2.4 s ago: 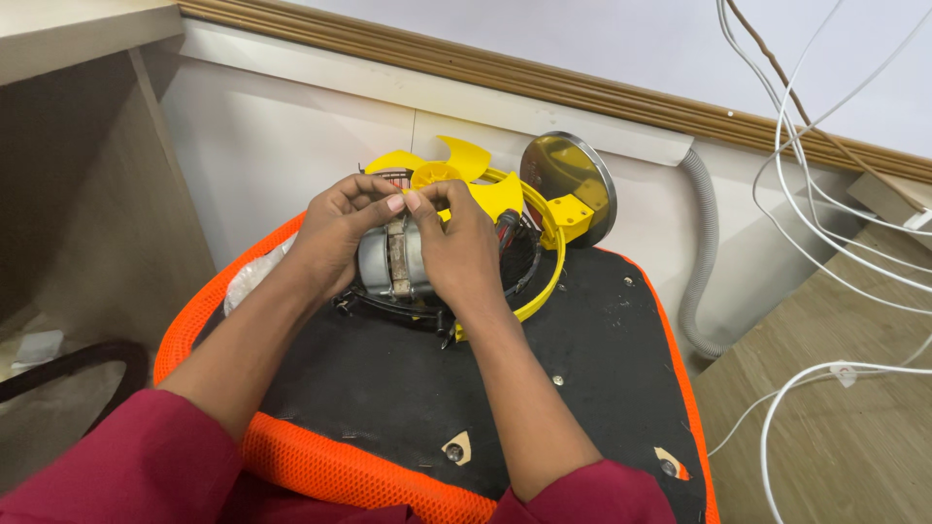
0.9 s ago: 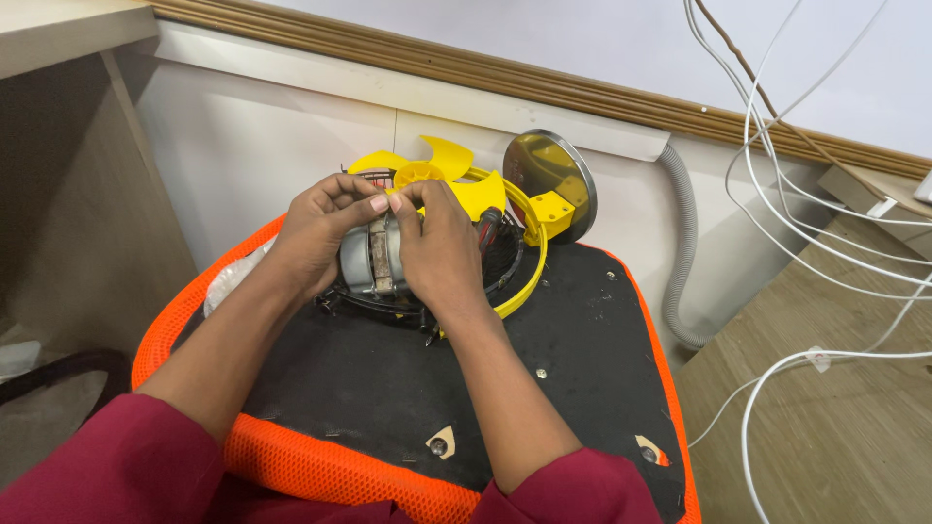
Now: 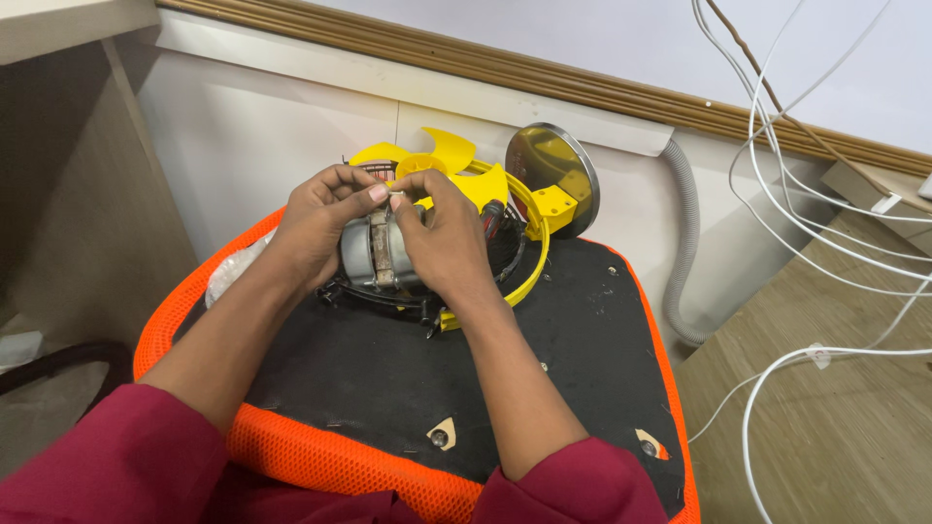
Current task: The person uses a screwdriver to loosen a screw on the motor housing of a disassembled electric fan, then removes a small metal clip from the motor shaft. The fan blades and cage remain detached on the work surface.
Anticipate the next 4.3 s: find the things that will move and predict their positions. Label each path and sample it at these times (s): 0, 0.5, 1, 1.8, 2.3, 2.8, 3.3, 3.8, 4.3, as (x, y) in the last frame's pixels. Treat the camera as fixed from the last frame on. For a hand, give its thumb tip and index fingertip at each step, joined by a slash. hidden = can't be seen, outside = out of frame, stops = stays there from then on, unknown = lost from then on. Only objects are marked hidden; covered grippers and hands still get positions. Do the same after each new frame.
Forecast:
right hand: (394, 200)/(401, 191) (391, 193)/(402, 189) (395, 198)/(407, 182) (394, 196)/(403, 193) (391, 193)/(402, 189) (390, 196)/(400, 175) (394, 195)/(406, 180) (388, 180)/(403, 184) (394, 197)/(403, 191)

